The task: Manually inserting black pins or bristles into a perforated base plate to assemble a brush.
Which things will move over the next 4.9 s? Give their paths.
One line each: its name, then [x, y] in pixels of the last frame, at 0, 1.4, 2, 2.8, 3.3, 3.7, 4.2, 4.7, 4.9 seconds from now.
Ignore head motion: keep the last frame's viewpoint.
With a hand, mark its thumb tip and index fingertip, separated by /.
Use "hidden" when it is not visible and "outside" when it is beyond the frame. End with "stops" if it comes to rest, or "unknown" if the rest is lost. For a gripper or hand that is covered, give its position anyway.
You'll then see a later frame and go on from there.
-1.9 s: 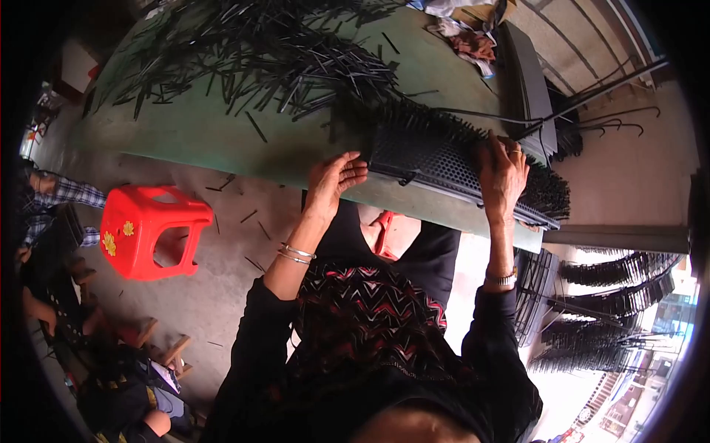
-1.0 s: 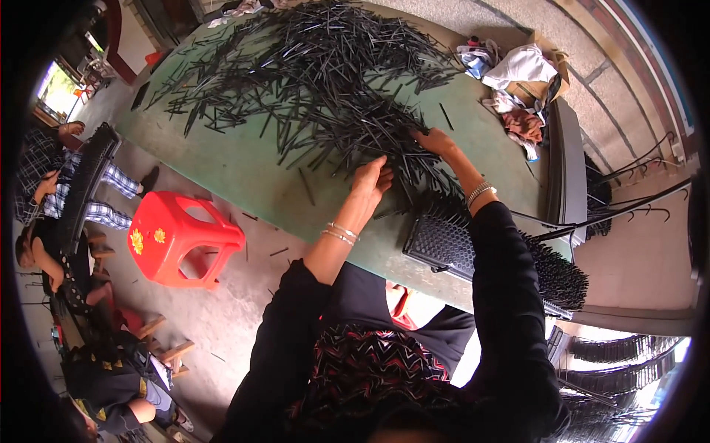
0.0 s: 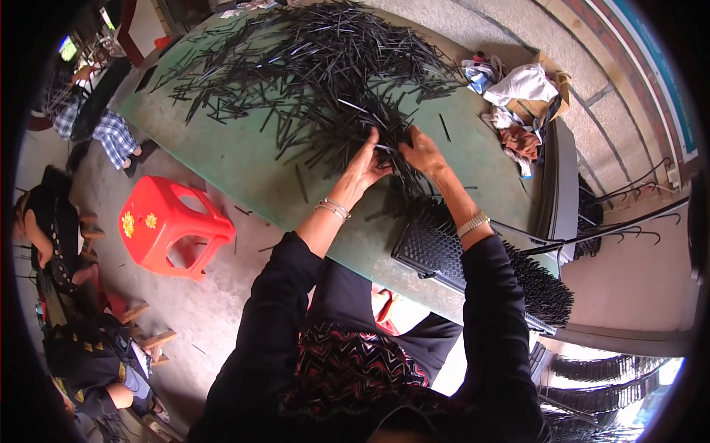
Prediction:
bundle of black pins: [390, 146] [394, 142] [407, 145] [405, 124] [404, 130] [408, 134] [377, 148] [390, 149] [385, 158]
left hand: [380, 132]/[395, 141] [397, 119]/[407, 128] [405, 114]/[410, 120] [406, 149]/[393, 118] [401, 159]/[394, 124] [402, 161]/[395, 133] [392, 135]/[389, 137] [395, 122]/[403, 127] [396, 132]/[400, 136]
right hand: [403, 146]/[412, 137] [402, 146]/[405, 142] [418, 130]/[420, 126] [395, 114]/[402, 113] [404, 107]/[413, 111] [417, 107]/[417, 112] [460, 99]/[456, 102] [397, 96]/[401, 102] [405, 99]/[406, 103]

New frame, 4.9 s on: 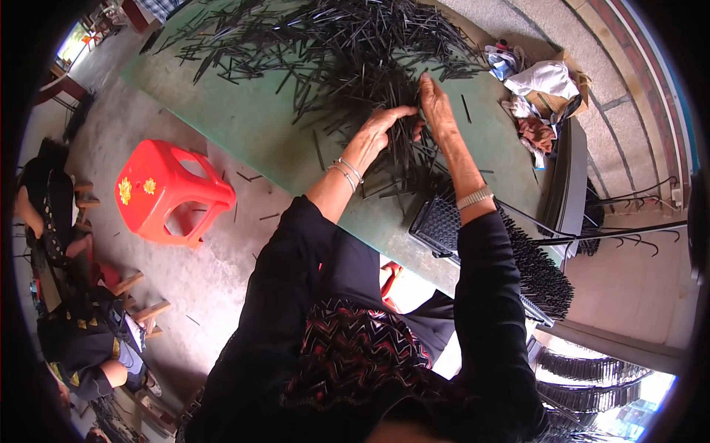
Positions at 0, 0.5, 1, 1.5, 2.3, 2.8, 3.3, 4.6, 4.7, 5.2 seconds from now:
bundle of black pins: [402, 131] [380, 102] [402, 103] [424, 118] [417, 117] [422, 105] [406, 112] [393, 131] [395, 134] [362, 100]
left hand: [416, 104]/[419, 109] [391, 71]/[391, 75] [407, 125]/[402, 121] [418, 150]/[404, 120] [422, 131]/[416, 113] [427, 122]/[416, 106] [416, 125]/[411, 120] [400, 106]/[401, 112] [404, 108]/[405, 112] [383, 97]/[377, 96]
right hand: [429, 72]/[428, 77] [399, 165]/[384, 152] [381, 112]/[427, 88] [404, 115]/[418, 114] [418, 93]/[422, 92] [442, 83]/[435, 89] [477, 74]/[460, 74] [403, 126]/[407, 131] [401, 127]/[408, 130] [365, 172]/[385, 162]

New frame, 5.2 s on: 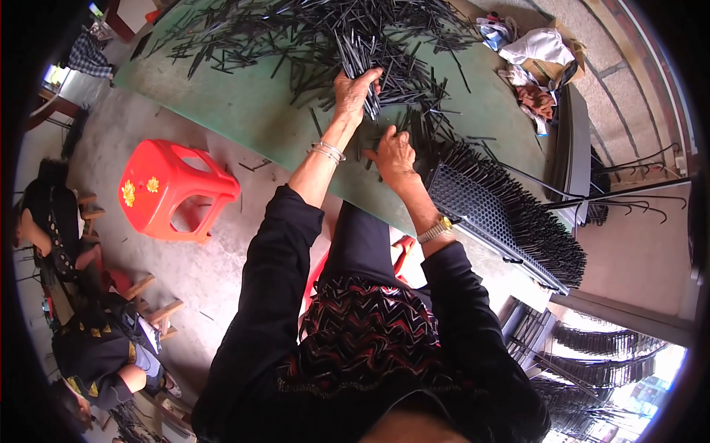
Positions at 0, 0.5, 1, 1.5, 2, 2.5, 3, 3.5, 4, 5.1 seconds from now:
bundle of black pins: [361, 75] [365, 75] [395, 113] [398, 121] [372, 120] [324, 121] [368, 145] [378, 136] [371, 126] [423, 217]
left hand: [381, 71]/[376, 71] [387, 82]/[381, 80] [404, 119]/[394, 112] [415, 130]/[406, 112] [390, 119]/[387, 118] [333, 103]/[333, 107] [374, 125]/[375, 127] [388, 138]/[380, 130] [385, 130]/[383, 132] [442, 214]/[440, 218]
right hand: [369, 148]/[389, 136] [394, 93]/[411, 74] [386, 102]/[407, 92] [411, 100]/[405, 97] [428, 107]/[420, 100] [367, 147]/[388, 134] [383, 139]/[382, 138] [404, 131]/[408, 129] [440, 135]/[454, 115] [460, 159]/[462, 151]

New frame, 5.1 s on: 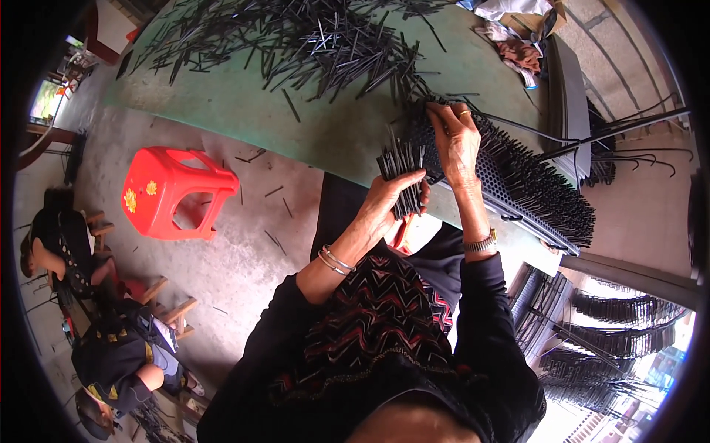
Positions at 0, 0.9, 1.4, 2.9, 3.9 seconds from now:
right hand: [435, 113]/[436, 104] [455, 133]/[455, 130] [440, 115]/[444, 111] [442, 117]/[443, 108] [476, 118]/[476, 116]

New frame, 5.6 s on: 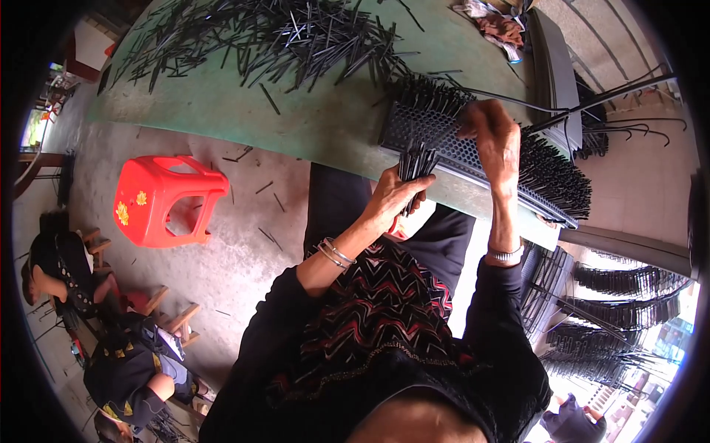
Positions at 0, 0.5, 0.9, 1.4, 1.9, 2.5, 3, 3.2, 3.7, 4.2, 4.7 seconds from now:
bundle of black pins: [415, 173] [422, 175] [428, 179] [424, 176] [416, 167] [417, 168] [419, 171] [420, 173] stops
left hand: [434, 181]/[426, 187] [439, 184]/[433, 189] [445, 191]/[437, 198] [441, 187]/[436, 188] [433, 163]/[433, 168] [435, 164]/[437, 169] [432, 161]/[439, 157] [434, 164]/[441, 157] [440, 162]/[441, 161] [442, 162]/[444, 166] [445, 168]/[445, 171]
right hand: [465, 114]/[460, 113] [448, 97]/[453, 94] [446, 103]/[453, 98] [478, 101]/[476, 98] [445, 104]/[452, 90] [453, 144]/[449, 143] [483, 106]/[480, 103] [481, 107]/[480, 104] [459, 107]/[458, 98] [453, 157]/[451, 153] [461, 151]/[457, 149]

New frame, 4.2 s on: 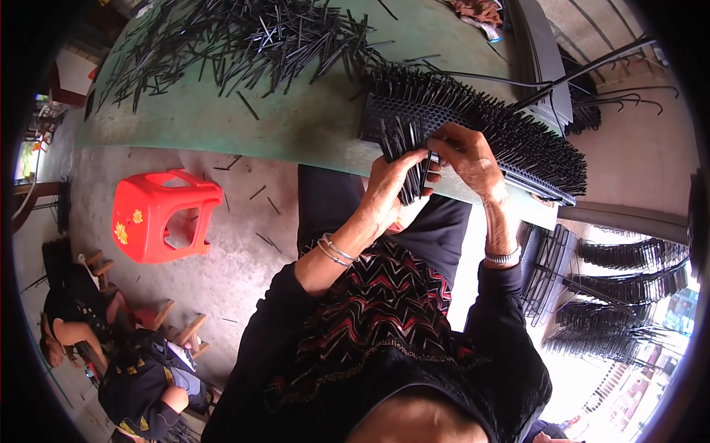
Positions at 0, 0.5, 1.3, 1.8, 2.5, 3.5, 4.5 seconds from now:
right hand: [434, 143]/[433, 139] [442, 136]/[438, 134] [473, 94]/[470, 88] [455, 98]/[455, 90] [442, 120]/[444, 106] [487, 105]/[483, 98] [460, 104]/[456, 95]

